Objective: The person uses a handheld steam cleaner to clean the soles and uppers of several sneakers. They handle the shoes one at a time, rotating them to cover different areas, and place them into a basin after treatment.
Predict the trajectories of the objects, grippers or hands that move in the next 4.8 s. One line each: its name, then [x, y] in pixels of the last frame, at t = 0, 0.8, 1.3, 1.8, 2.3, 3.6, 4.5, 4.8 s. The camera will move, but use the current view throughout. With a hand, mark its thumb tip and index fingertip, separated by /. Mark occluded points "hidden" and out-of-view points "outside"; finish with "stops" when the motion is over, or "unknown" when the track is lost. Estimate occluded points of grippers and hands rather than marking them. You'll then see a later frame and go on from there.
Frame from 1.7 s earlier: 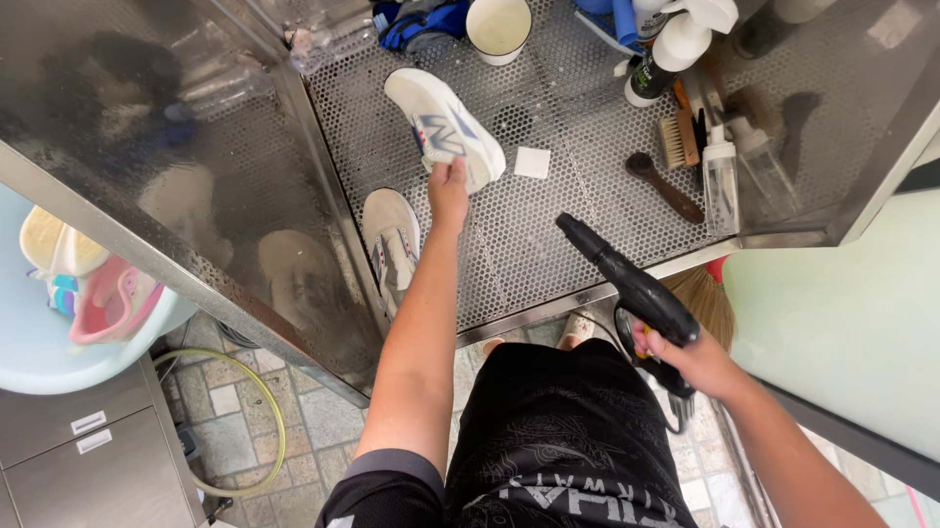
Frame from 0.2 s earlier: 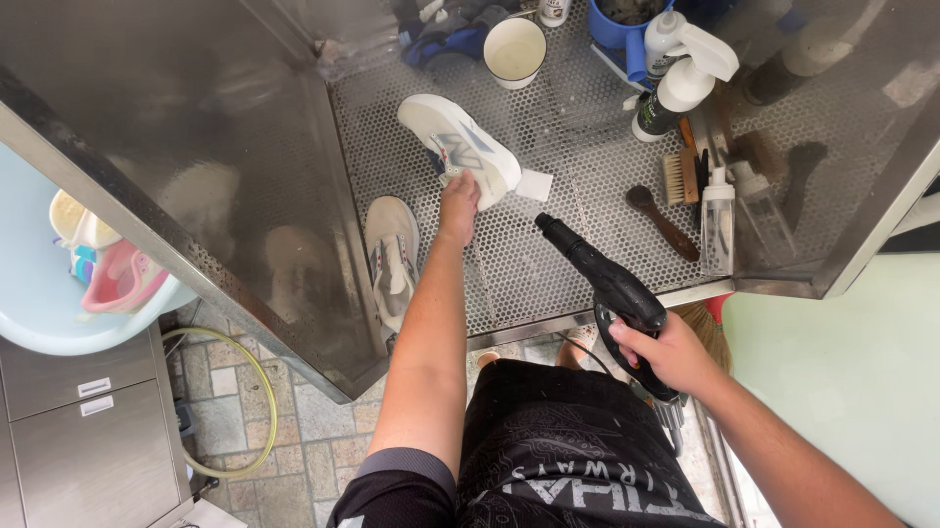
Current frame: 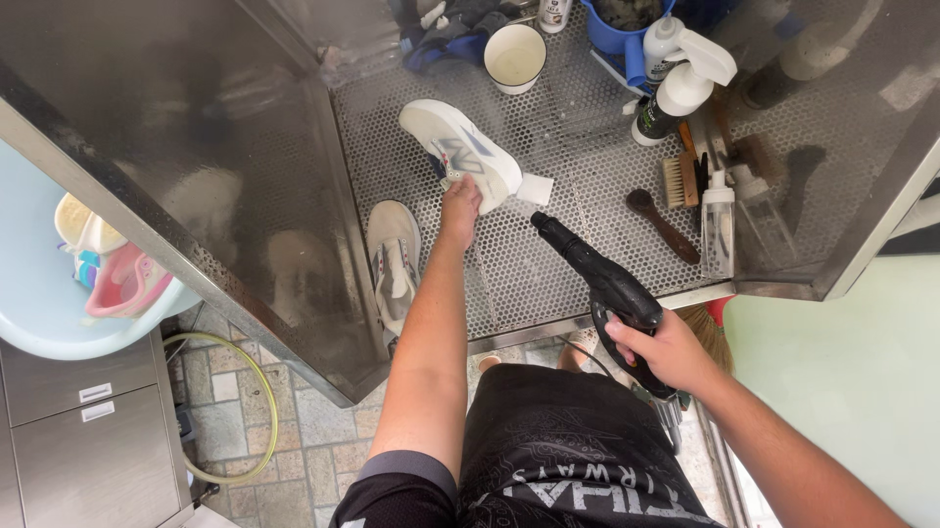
white sneaker with blue N logo: [461, 153] [465, 153] [456, 167] [466, 175] [471, 152] [494, 160] [466, 180] [468, 178]
black steam cleaner gun with yellow trigger: [617, 290] [613, 285] [646, 295] [647, 303] [661, 279] [641, 270] [642, 275] [656, 269]
left hand: [467, 174]/[479, 172] [445, 164]/[470, 164] [453, 190]/[447, 177] [435, 182]/[453, 199] [463, 175]/[452, 165] [449, 170]/[491, 163] [478, 201]/[474, 173] [466, 168]/[476, 156]
right hand: [610, 328]/[618, 334] [604, 319]/[610, 322] [640, 333]/[637, 329] [642, 346]/[643, 348] [648, 331]/[640, 315] [625, 309]/[635, 322] [637, 312]/[634, 318] [648, 308]/[656, 322]

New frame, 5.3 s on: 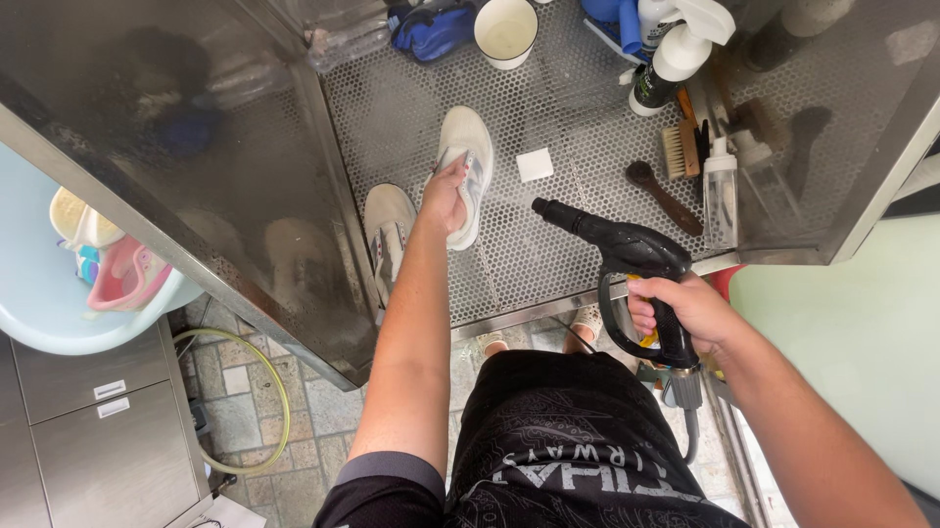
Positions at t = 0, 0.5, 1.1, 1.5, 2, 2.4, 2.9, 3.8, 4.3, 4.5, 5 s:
white sneaker with blue N logo: [466, 175] [467, 178] [457, 182] [452, 181] [453, 185] [465, 185] [463, 177] [430, 164] [435, 169] stops
black steam cleaner gun with yellow trigger: [637, 248] [645, 241] [642, 243] [639, 248] [649, 245] [679, 241] [660, 240] [612, 193] [604, 183] [600, 169] [591, 159]
left hand: [459, 162]/[472, 151] [461, 169]/[471, 158] [453, 190]/[449, 195] [446, 189]/[427, 187] [420, 186]/[409, 178] [440, 207]/[405, 203] [443, 176]/[450, 165] [390, 131]/[431, 133] [391, 142]/[437, 141] stops
right hand: [631, 282]/[645, 301] [640, 272]/[651, 290] [632, 274]/[631, 287] [630, 281]/[628, 287] [642, 278]/[640, 283] [678, 277]/[675, 277] [656, 272]/[655, 274] [610, 229]/[615, 242] [597, 214]/[608, 232] [593, 203]/[603, 218] [585, 191]/[596, 206]

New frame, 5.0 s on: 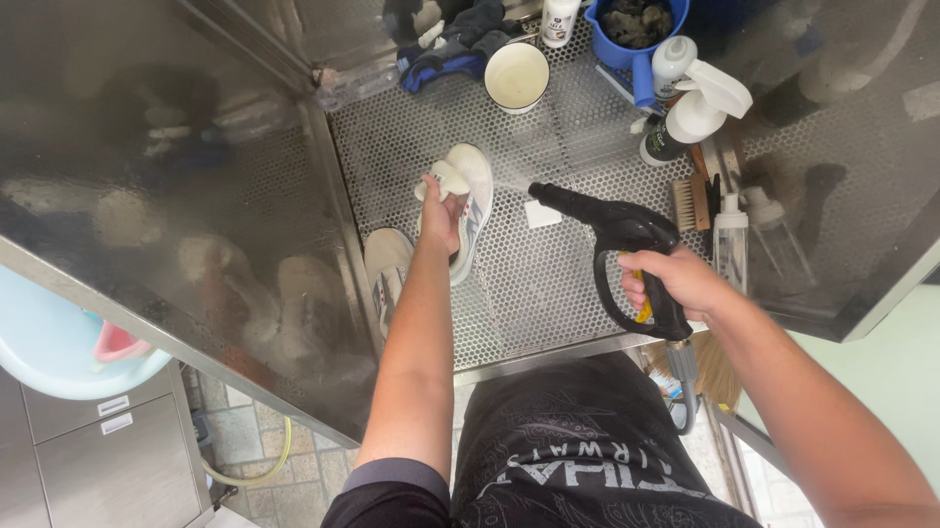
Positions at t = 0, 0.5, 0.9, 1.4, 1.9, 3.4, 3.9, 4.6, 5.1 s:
black steam cleaner gun with yellow trigger: [632, 227] [625, 219] [622, 214] [618, 204] [605, 204] [626, 257] [624, 257] [636, 266] [636, 265]
left hand: [422, 176]/[469, 176] [425, 178]/[470, 179] [425, 179]/[473, 182] [429, 180]/[475, 182] [432, 177]/[480, 181] [478, 203]/[483, 196] [483, 213]/[484, 204] [504, 235]/[489, 205] [457, 217]/[448, 183]
right hand: [623, 260]/[633, 275] [615, 249]/[627, 267] [611, 246]/[626, 265] [606, 235]/[620, 251] [592, 233]/[605, 246] [611, 288]/[624, 301] [615, 287]/[626, 298] [625, 300]/[628, 299] [624, 298]/[626, 299]

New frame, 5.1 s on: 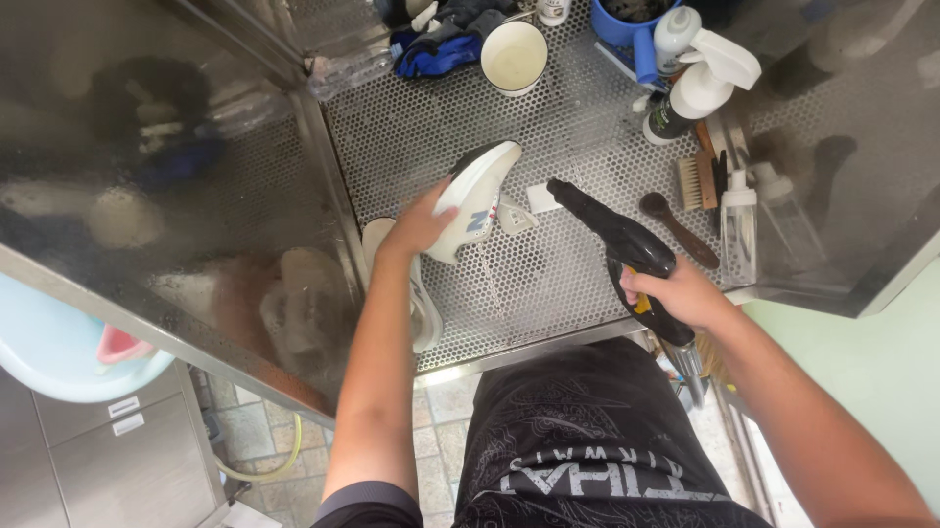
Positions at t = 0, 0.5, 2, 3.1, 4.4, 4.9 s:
white sneaker with blue N logo: [473, 199] [453, 145] [462, 135] [466, 136] [472, 204] [472, 203]
black steam cleaner gun with yellow trigger: [634, 245] [620, 265] [597, 226] [564, 149] [610, 206] [616, 208]
left hand: [453, 207]/[441, 173] [444, 162]/[418, 138] [458, 155]/[430, 135] [461, 157]/[433, 137] [462, 170]/[452, 153] [477, 178]/[452, 153]
right hand: [623, 280]/[625, 280] [615, 301]/[624, 302] [590, 261]/[599, 266] [555, 191]/[564, 195] [600, 244]/[613, 248] [602, 244]/[611, 248]

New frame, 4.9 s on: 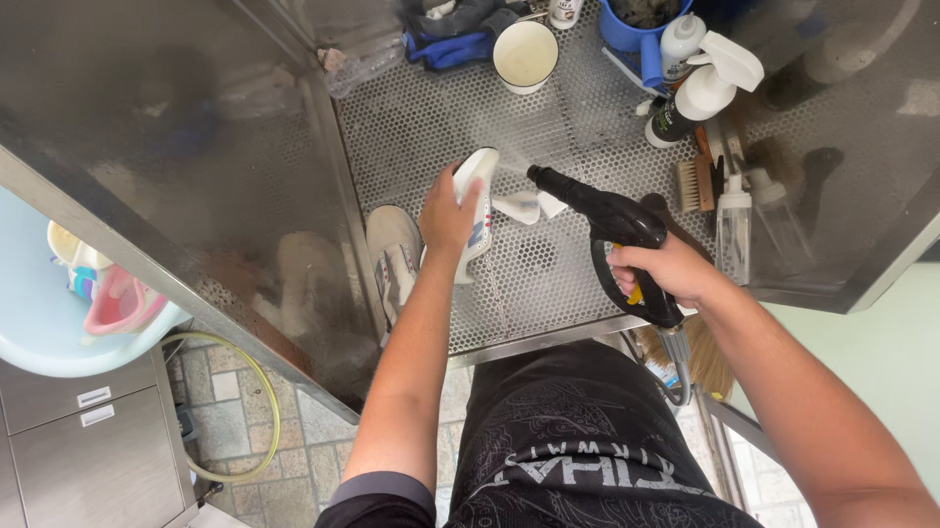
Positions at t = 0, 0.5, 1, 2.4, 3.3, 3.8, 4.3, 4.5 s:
white sneaker with blue N logo: [474, 211] [469, 212] [454, 201] [465, 162] [470, 163] [462, 166] [460, 178] [473, 185]
black steam cleaner gun with yellow trigger: [623, 220] [629, 235] [628, 241] [610, 256] [616, 253] [632, 240] [621, 262] [631, 255]
left hand: [481, 186]/[456, 161] [472, 194]/[456, 156] [496, 226]/[447, 209] [443, 145]/[453, 133] [410, 150]/[460, 133] [474, 186]/[457, 146] [473, 175]/[457, 174] [483, 185]/[478, 176]
right hand: [609, 255]/[617, 259] [616, 271]/[619, 271] [616, 277]/[616, 276] [602, 289]/[611, 292] [607, 291]/[615, 293] [616, 278]/[619, 277] [616, 296]/[625, 304] [618, 288]/[627, 295]

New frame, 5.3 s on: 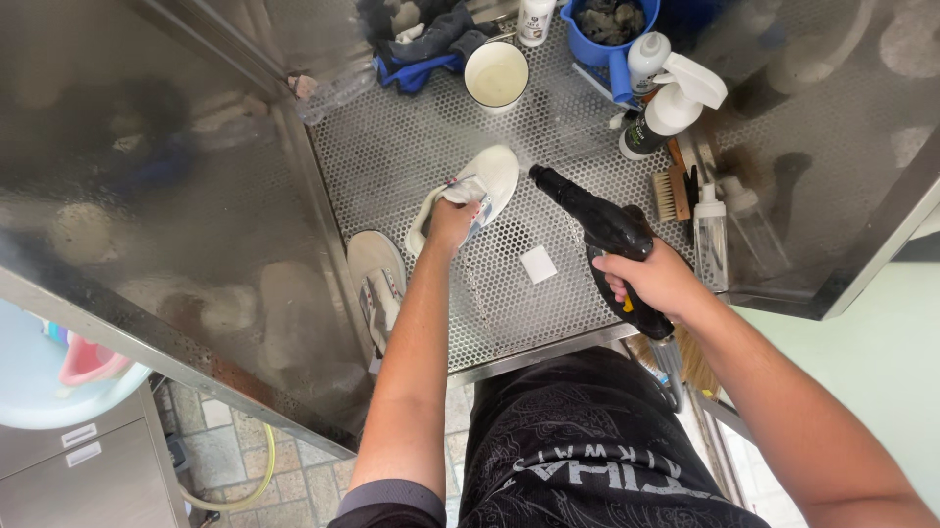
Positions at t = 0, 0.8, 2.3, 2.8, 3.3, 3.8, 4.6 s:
white sneaker with blue N logo: [470, 198] [443, 237] [424, 385] [397, 350] stops
off-white sneaker with blue N logo: [378, 289] [378, 289] [401, 256] [459, 218] [450, 208] [444, 207] [454, 192]
black steam cleaner gun with yellow trigger: [614, 230] [588, 234] [614, 209] [614, 209] [614, 200] [681, 332] [612, 344]
left hand: [478, 205]/[472, 191] [471, 262]/[457, 251] [412, 338]/[401, 321] [462, 262]/[463, 252] [463, 247]/[460, 239] [469, 244]/[458, 231] [478, 230]/[467, 217]
right hand: [596, 264]/[609, 273] [577, 272]/[580, 271] [436, 409]/[429, 373] [657, 274]/[696, 238] [634, 252]/[645, 221] [680, 367]/[678, 371] [601, 375]/[612, 391]

